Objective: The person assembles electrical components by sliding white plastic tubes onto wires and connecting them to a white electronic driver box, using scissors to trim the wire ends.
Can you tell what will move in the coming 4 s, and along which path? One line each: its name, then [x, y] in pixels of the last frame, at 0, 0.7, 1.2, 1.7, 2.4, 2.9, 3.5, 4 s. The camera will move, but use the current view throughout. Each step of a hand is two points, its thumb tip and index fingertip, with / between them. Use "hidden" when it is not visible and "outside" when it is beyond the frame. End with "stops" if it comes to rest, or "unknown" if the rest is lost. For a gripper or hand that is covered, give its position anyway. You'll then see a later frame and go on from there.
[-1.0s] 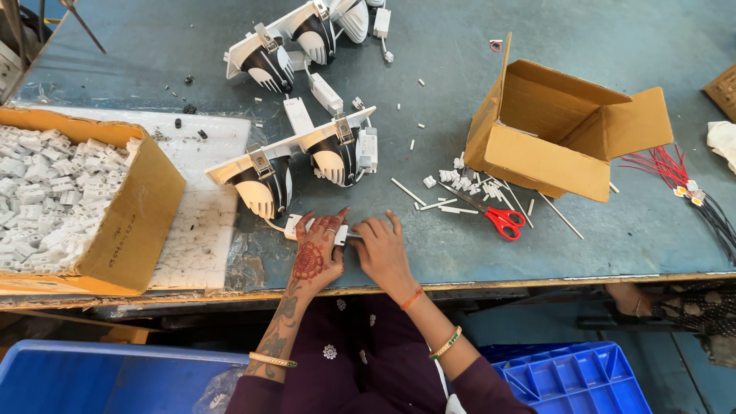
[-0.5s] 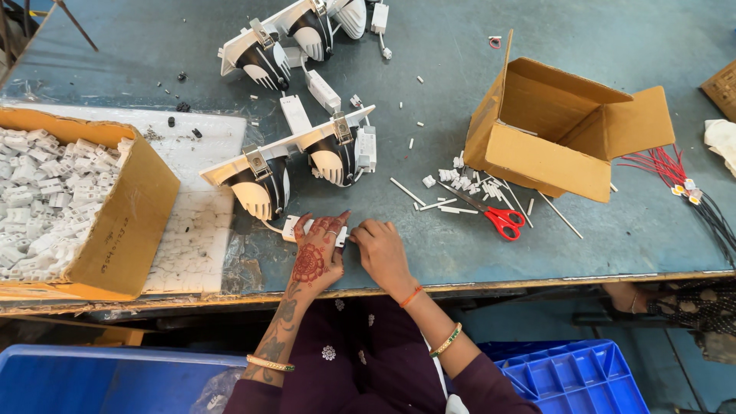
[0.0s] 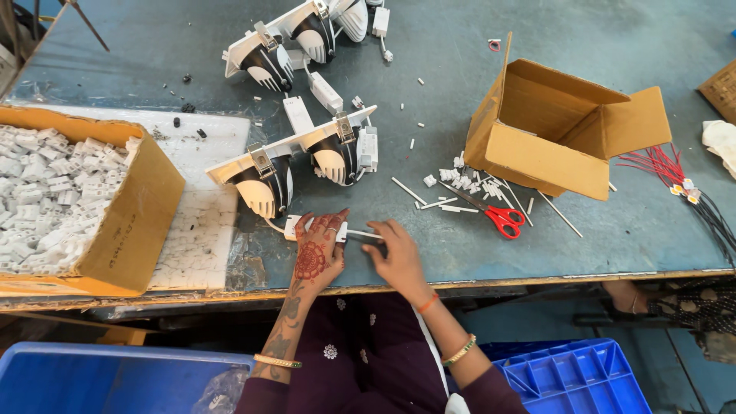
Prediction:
white driver box with cable: [315, 229] [314, 231] [316, 230] [320, 226] [323, 222] [340, 198] stops
left hand: [337, 244]/[348, 209] [378, 241]/[383, 234] [372, 244]/[383, 237] [380, 241]/[386, 237] [381, 243]/[386, 236] [380, 235]/[380, 231] [375, 237]/[378, 233] [372, 235]/[376, 229]
right hand: [367, 247]/[369, 224] [393, 237]/[392, 232] [397, 237]/[396, 233] [395, 236]/[392, 232] [395, 238]/[392, 231] [389, 236]/[390, 235] [389, 234]/[390, 234] [408, 211]/[405, 202]

